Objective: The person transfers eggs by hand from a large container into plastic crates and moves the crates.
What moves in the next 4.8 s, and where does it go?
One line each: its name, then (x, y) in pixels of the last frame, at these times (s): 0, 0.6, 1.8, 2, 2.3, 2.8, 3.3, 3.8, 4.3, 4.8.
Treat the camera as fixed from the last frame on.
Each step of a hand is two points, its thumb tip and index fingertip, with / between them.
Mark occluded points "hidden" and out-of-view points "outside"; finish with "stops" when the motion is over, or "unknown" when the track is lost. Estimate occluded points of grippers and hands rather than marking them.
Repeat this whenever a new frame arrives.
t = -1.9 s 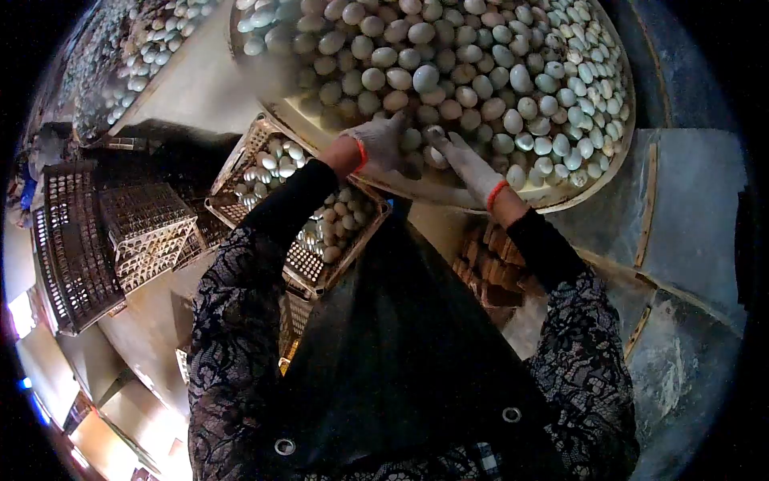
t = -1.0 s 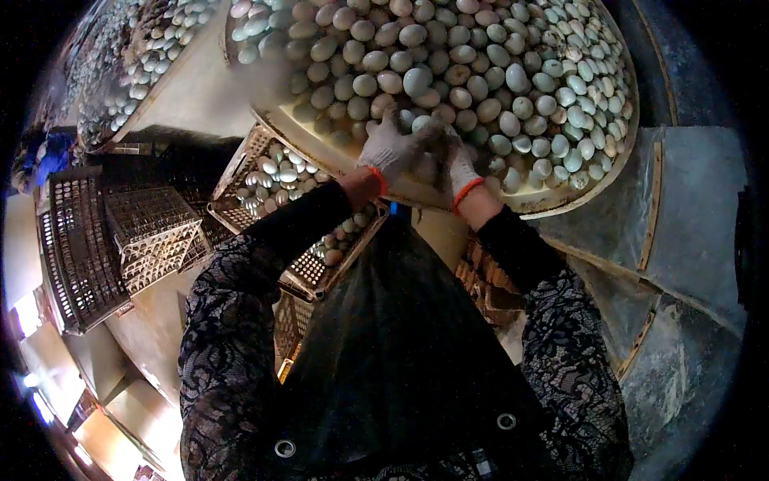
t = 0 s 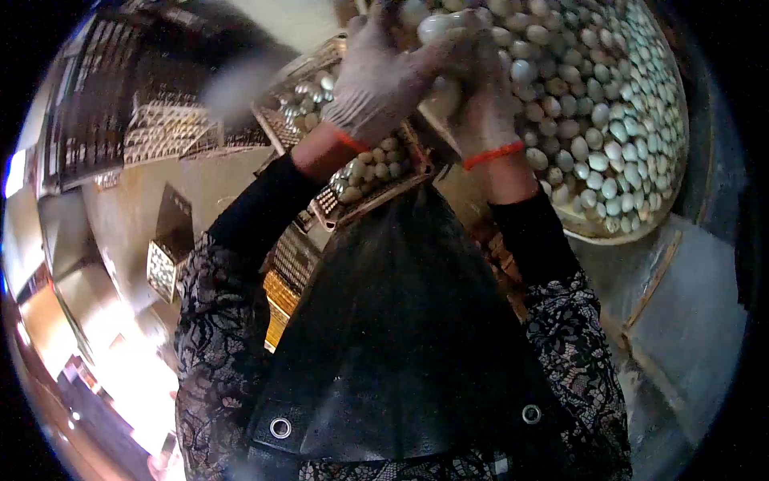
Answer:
handful of pale eggs: (437, 51) (325, 175) hidden hidden hidden hidden hidden hidden hidden hidden
handful of pale eggs: hidden hidden hidden (498, 125) (493, 121) (504, 121) (510, 113) (517, 109) (531, 96) (513, 56)
left hand: (460, 31)/outside (336, 149)/(315, 147) (423, 84)/(432, 60) (459, 113)/(475, 72) (474, 126)/(478, 82) (518, 91)/(505, 86) (518, 106)/(503, 78) (534, 102)/(514, 78) (557, 105)/(536, 72) (535, 62)/(517, 23)
right hand: (492, 43)/(456, 26) (338, 145)/(319, 153) (517, 154)/(520, 138) (531, 148)/(540, 136) (517, 125)/(515, 122) (527, 110)/(504, 98) (537, 107)/(517, 94) (541, 107)/(517, 95) (553, 98)/(533, 85) (550, 60)/(527, 43)

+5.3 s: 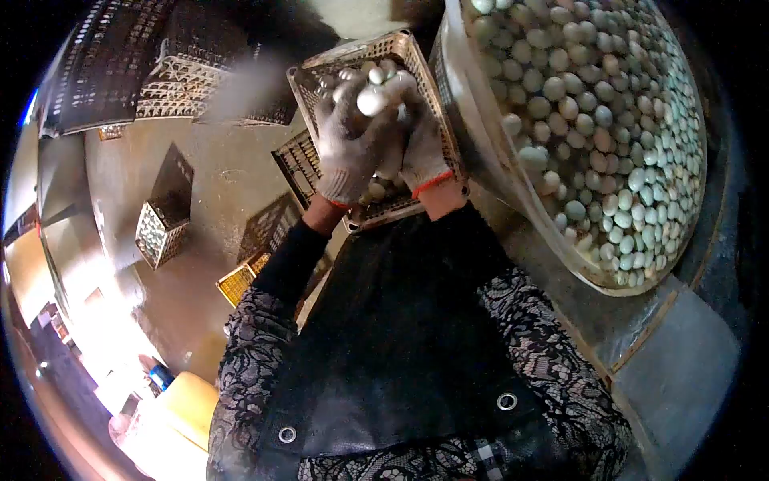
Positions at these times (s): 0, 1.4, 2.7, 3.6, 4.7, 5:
handful of pale eggs: hidden (552, 159) (562, 154) (586, 159) (359, 126) (354, 130)
left hand: (391, 113)/(365, 82) (528, 158)/(545, 126) (586, 161)/(565, 126) (604, 151)/(592, 123) (357, 115)/(358, 113) (353, 125)/(348, 121)
right hand: (413, 92)/(392, 86) (559, 188)/(557, 170) (587, 145)/(561, 128) (628, 167)/(600, 135) (365, 117)/(361, 104) (348, 114)/(355, 115)

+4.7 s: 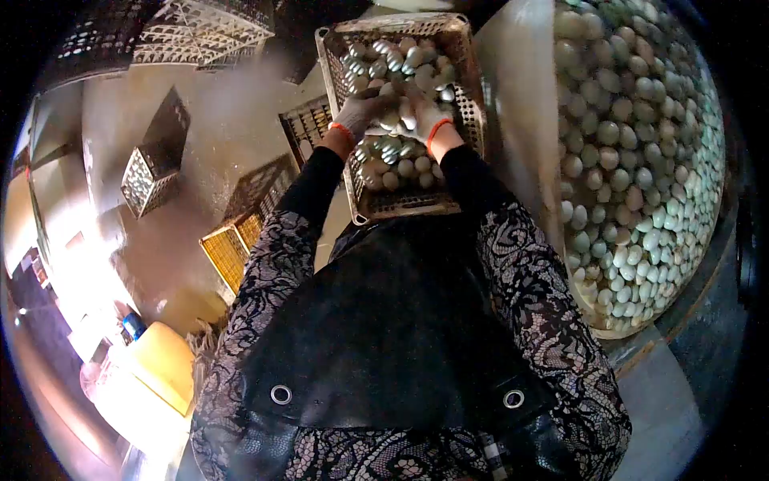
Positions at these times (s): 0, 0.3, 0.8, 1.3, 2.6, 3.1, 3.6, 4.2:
left hand: (395, 98)/(393, 94) (380, 103)/(374, 97) (370, 115)/(368, 110) (347, 165)/(358, 164) (371, 107)/(369, 99) (372, 120)/(368, 114) (372, 120)/(376, 111) (554, 194)/(596, 173)
right hand: (399, 100)/(396, 84) (378, 92)/(383, 93) (406, 117)/(398, 107) (357, 120)/(357, 112) (439, 160)/(439, 146) (435, 164)/(433, 144) (446, 182)/(446, 168) (582, 211)/(593, 197)

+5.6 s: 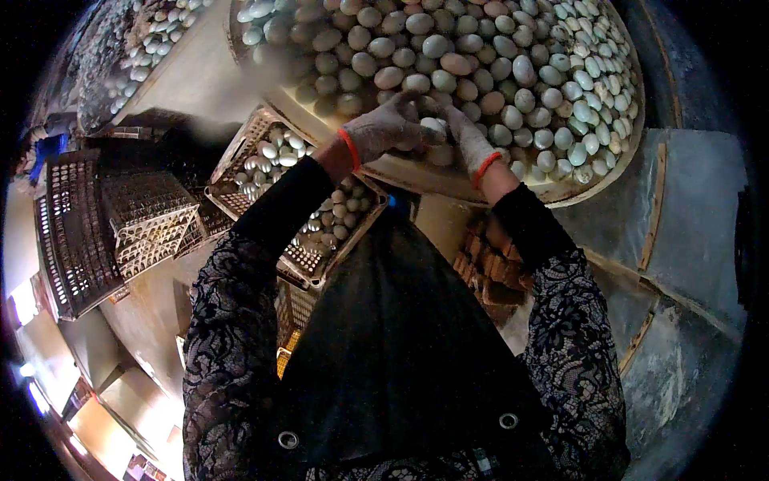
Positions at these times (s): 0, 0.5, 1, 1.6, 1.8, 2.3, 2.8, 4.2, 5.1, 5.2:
handful of pale eggs: (434, 135) (433, 130) (288, 169) (342, 205) (347, 207) hidden hidden hidden hidden hidden
handful of pale eggs: hidden hidden hidden hidden hidden (397, 138) (417, 137) (282, 157) (316, 241) hidden
left hand: (438, 138)/(435, 109) (441, 140)/(434, 101) (296, 196)/(263, 127) (340, 205)/(333, 192) (346, 207)/(332, 191) (339, 154)/(338, 129) (407, 145)/(411, 111) (288, 195)/(269, 139) (332, 243)/(318, 236) (323, 242)/(311, 233)
right hand: (439, 103)/(422, 110) (442, 94)/(425, 102) (310, 142)/(292, 125) (338, 194)/(347, 192) (338, 186)/(340, 185) (432, 162)/(432, 145) (420, 134)/(422, 113) (280, 157)/(273, 135) (310, 241)/(320, 234) (304, 241)/(312, 235)

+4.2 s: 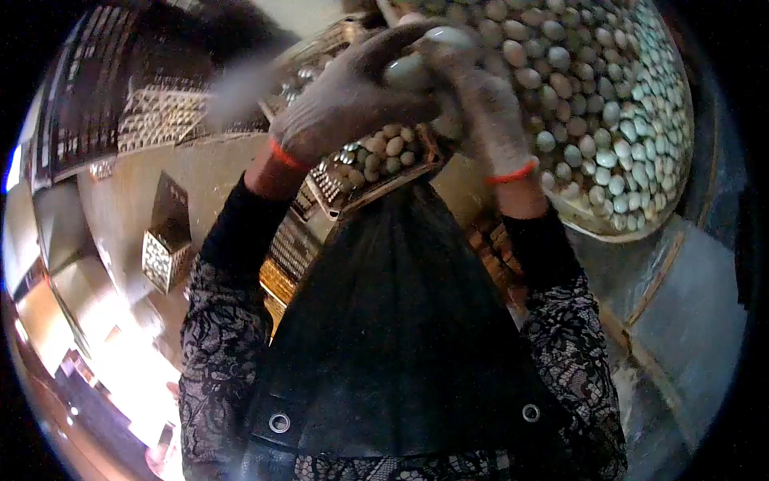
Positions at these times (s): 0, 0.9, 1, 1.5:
handful of pale eggs: (428, 70) (344, 173) hidden hidden
left hand: (428, 108)/(426, 46) (359, 182)/(347, 169) (353, 177)/(343, 164) (495, 133)/(510, 103)
right hand: (433, 68)/(429, 45) (341, 171)/(352, 169) (342, 168)/(350, 165) (550, 142)/(551, 127)

